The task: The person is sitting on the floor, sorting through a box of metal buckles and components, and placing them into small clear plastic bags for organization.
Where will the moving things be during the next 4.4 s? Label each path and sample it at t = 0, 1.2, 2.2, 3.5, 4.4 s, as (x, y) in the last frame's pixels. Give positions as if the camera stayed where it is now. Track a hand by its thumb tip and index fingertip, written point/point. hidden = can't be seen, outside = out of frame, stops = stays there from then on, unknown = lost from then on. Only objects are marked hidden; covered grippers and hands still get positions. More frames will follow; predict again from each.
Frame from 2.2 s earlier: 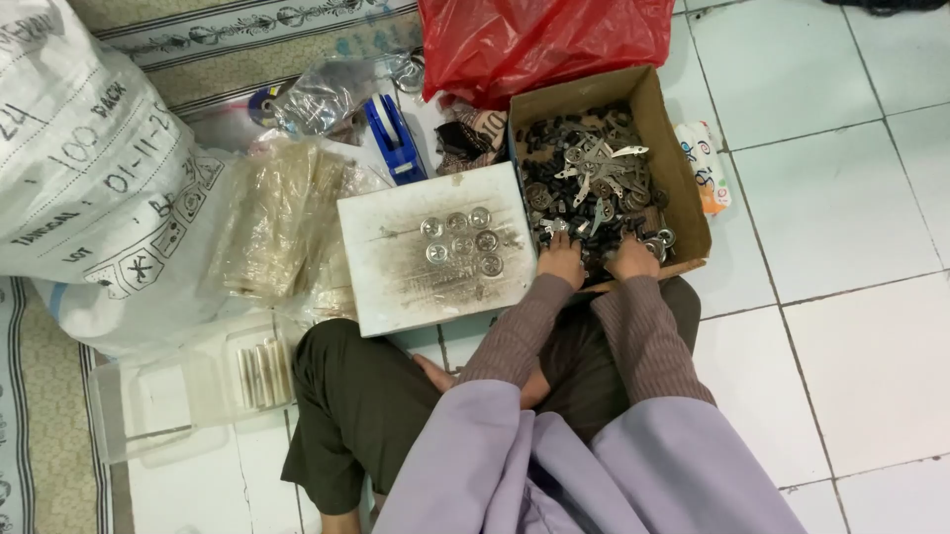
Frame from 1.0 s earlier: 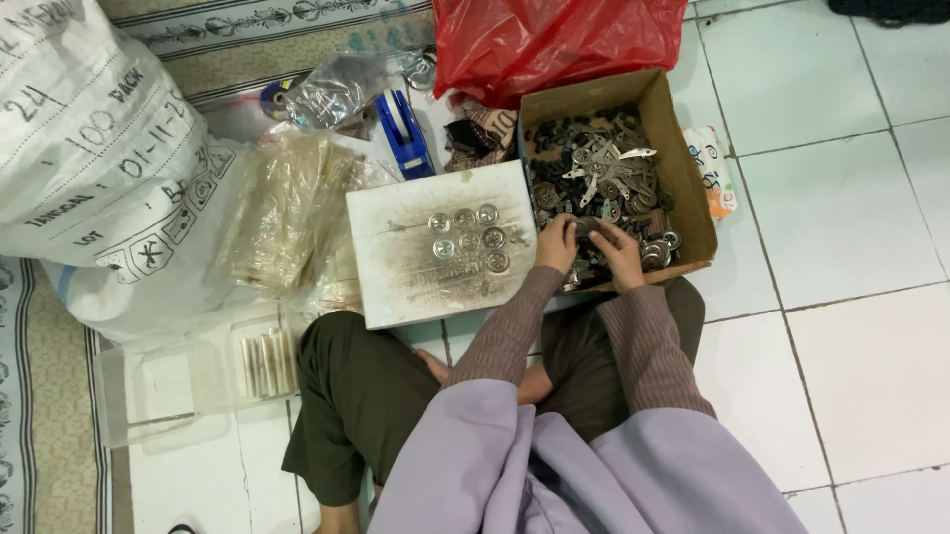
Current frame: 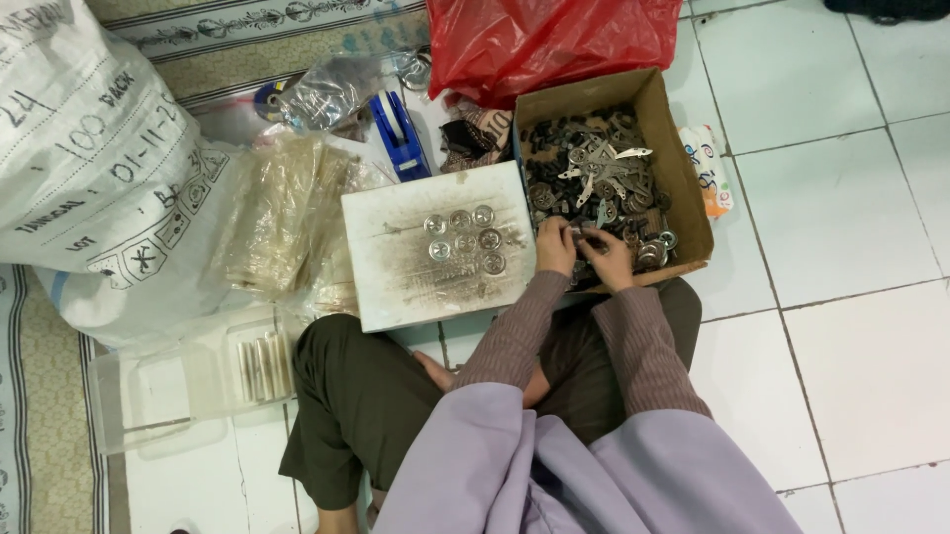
round silver buckle: hidden hidden (562, 242) (440, 274) (441, 275)
round silver buckle: hidden hidden (580, 236) (501, 269) (477, 266)
left hand: (566, 226)/(564, 224) (575, 235)/(576, 224) (574, 252)/(574, 224) (450, 282)/(445, 271) (448, 283)/(441, 273)
right hand: (578, 241)/(584, 229) (589, 232)/(588, 230) (583, 246)/(582, 223) (493, 277)/(489, 265) (470, 281)/(472, 274)

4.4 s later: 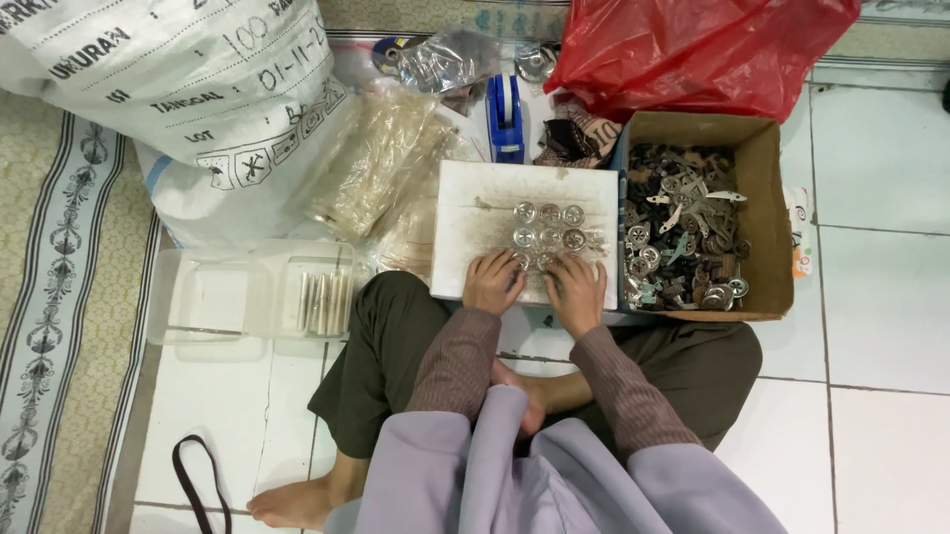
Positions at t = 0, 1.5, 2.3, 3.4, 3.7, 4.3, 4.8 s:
left hand: (524, 271)/(519, 259) (645, 252)/(646, 246) (664, 244)/(663, 237) (523, 258)/(516, 239) (532, 262)/(533, 235) (534, 262)/(529, 236) (404, 232)/(377, 215)
right hand: (546, 274)/(549, 268) (656, 254)/(662, 243) (672, 245)/(670, 241) (553, 263)/(569, 232) (553, 261)/(571, 230) (552, 258)/(570, 229) (444, 246)/(441, 216)

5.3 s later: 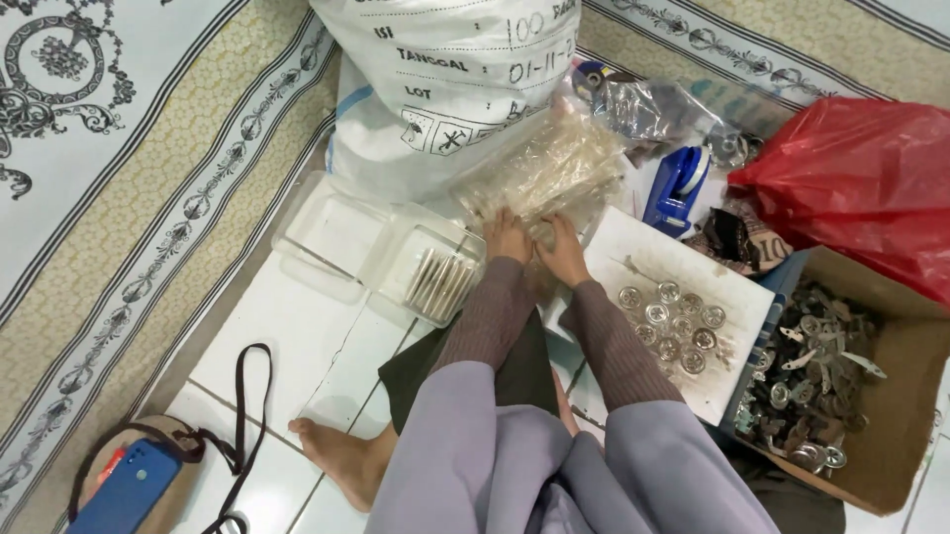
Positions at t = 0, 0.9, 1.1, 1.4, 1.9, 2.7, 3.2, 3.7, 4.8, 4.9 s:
small clear plastic bag: hidden (536, 256) (547, 247) (560, 239) (643, 294) (638, 312) (630, 320) (626, 315) (664, 321) (669, 324)
round silver buckle: (668, 349) (668, 349) (668, 349) (668, 349) hidden hidden hidden (685, 345) (676, 380) (677, 379)
left hand: (526, 233)/(516, 217) (524, 235)/(523, 216) (545, 251)/(547, 237) (566, 289)/(562, 270) (617, 367)/(621, 351) (622, 377)/(630, 381) (618, 373)/(626, 371) (618, 377)/(620, 376) (666, 377)/(669, 373) (671, 378)/(674, 374)
right hand: (535, 240)/(542, 214) (531, 226)/(544, 207) (561, 205)/(567, 205) (573, 247)/(569, 249) (653, 329)/(649, 339) (666, 365)/(682, 342) (672, 347)/(694, 328) (680, 352)/(696, 335) (695, 387)/(687, 379) (693, 384)/(686, 379)

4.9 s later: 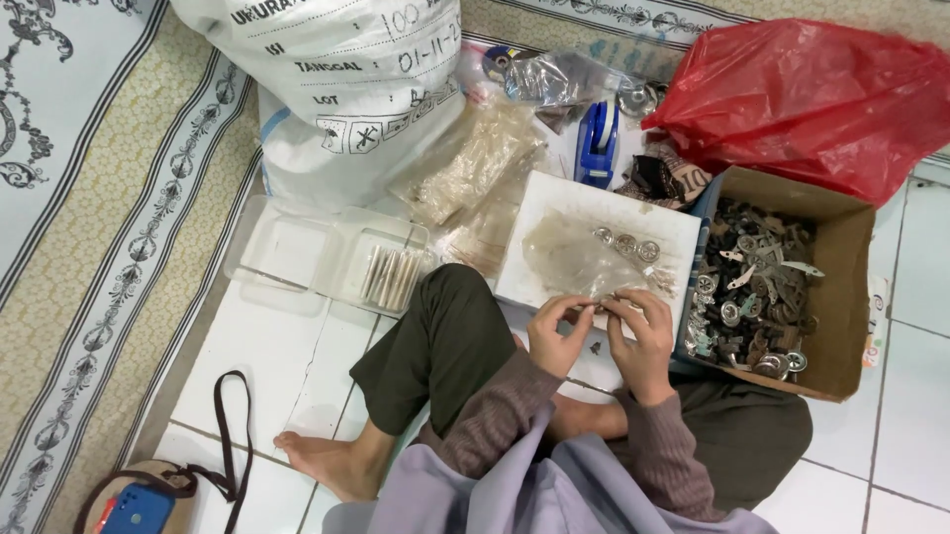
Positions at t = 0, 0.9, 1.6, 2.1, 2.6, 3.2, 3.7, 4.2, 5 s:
small clear plastic bag: (579, 258) (529, 195) (599, 273) (604, 276) (595, 265) (536, 191) (563, 243) (575, 253) (513, 205)
round silver buckle: (618, 270) (618, 270) hidden hidden hidden (609, 259) (605, 254) (664, 241) (616, 229)
dark round metal buckle: hidden (628, 285) (643, 270) (657, 256) (620, 265) hidden hidden hidden hidden
left hand: (591, 306)/(592, 302) (505, 200)/(502, 192) (614, 299)/(610, 292) (592, 277)/(586, 269) (593, 271)/(589, 263) (527, 205)/(525, 196) (577, 262)/(570, 257) (590, 268)/(583, 264) (501, 218)/(494, 218)
right hand: (612, 308)/(601, 303) (584, 299)/(598, 278) (590, 293)/(598, 281) (661, 264)/(675, 251) (620, 276)/(616, 263) (594, 262)/(608, 252) (579, 259)/(598, 248) (654, 239)/(683, 229) (595, 222)/(606, 213)

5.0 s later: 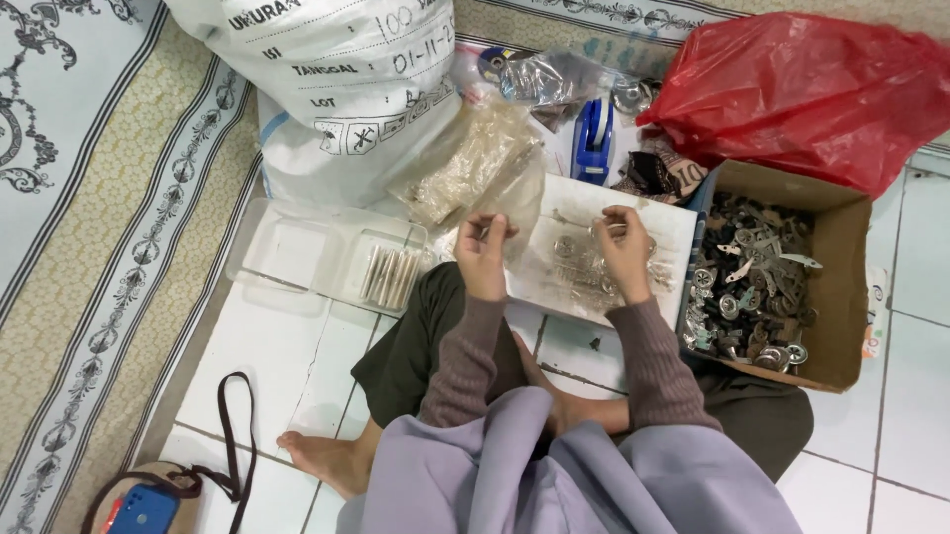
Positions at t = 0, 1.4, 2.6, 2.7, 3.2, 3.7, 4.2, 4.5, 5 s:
small clear plastic bag: (514, 205) (576, 252) (580, 226) (582, 220) (602, 233) (553, 209) (550, 185) (597, 232) (618, 260)
round silver buckle: (597, 257) (597, 257) (597, 257) (597, 257) (597, 257) (597, 257) (607, 259) (628, 248) (667, 241)
round silver buckle: hidden hidden (614, 273) (613, 274) (637, 235) (662, 232) hidden hidden hidden
left hand: (502, 218)/(494, 218) (611, 262)/(604, 259) (578, 226)/(573, 222) (583, 233)/(578, 230) (604, 249)/(601, 245) (545, 213)/(541, 211) (544, 195)/(539, 191) (587, 234)/(582, 228) (617, 254)/(611, 247)
right hand: (595, 220)/(606, 211) (621, 240)/(635, 240) (600, 288)/(622, 275) (603, 288)/(619, 275) (641, 235)/(656, 222) (643, 219)/(650, 216) (596, 272)/(615, 260) (617, 254)/(630, 257) (643, 240)/(668, 226)

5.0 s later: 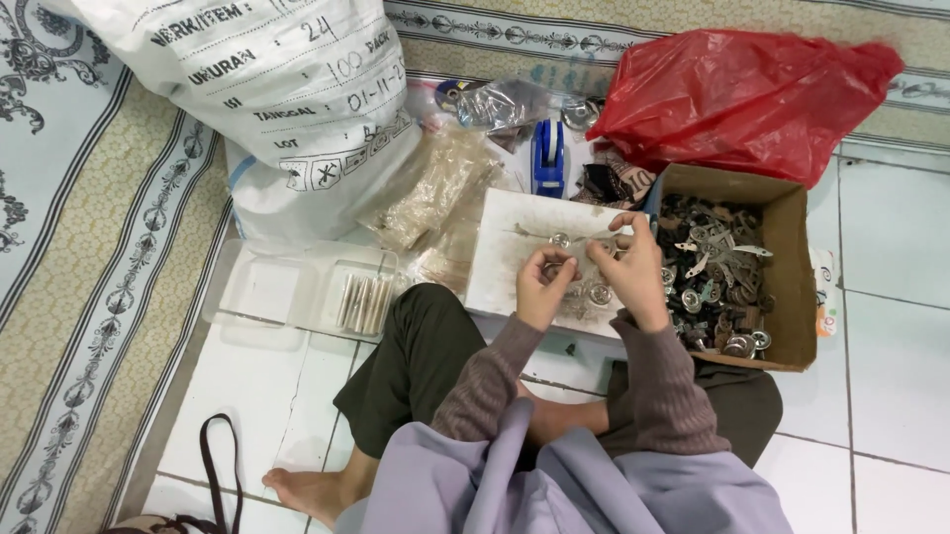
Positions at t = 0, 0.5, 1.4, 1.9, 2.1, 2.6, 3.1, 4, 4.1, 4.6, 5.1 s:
small clear plastic bag: (574, 267) (548, 246) (547, 234) (545, 237) (547, 230) (480, 212) (578, 249) (497, 237) (492, 235) (553, 250) (563, 268)
round silver buckle: (560, 240) (568, 245) (578, 251) (582, 233) (607, 217) hidden hidden hidden hidden hidden hidden
round silver buckle: (580, 245) (580, 245) hidden hidden hidden (585, 244) (633, 240) hidden hidden hidden hidden
round silver buckle: (613, 245) (636, 226) hidden hidden hidden hidden hidden hidden hidden hidden hidden
left hand: (573, 262)/(567, 256) (533, 240)/(529, 237) (551, 249)/(547, 245) (561, 249)/(558, 248) (541, 240)/(536, 238) (490, 196)/(487, 195) (585, 262)/(580, 258) (473, 238)/(469, 237) (472, 235)/(468, 234) (558, 270)/(553, 268) (587, 287)/(584, 285)
right hand: (592, 245)/(613, 231) (615, 215)/(627, 204) (567, 249)/(580, 246) (560, 236)/(569, 227) (594, 209)/(595, 192) (575, 248)/(592, 240) (636, 232)/(652, 225) (613, 256)/(623, 250) (609, 260)/(624, 253) (598, 265)/(608, 260) (593, 266)/(609, 245)

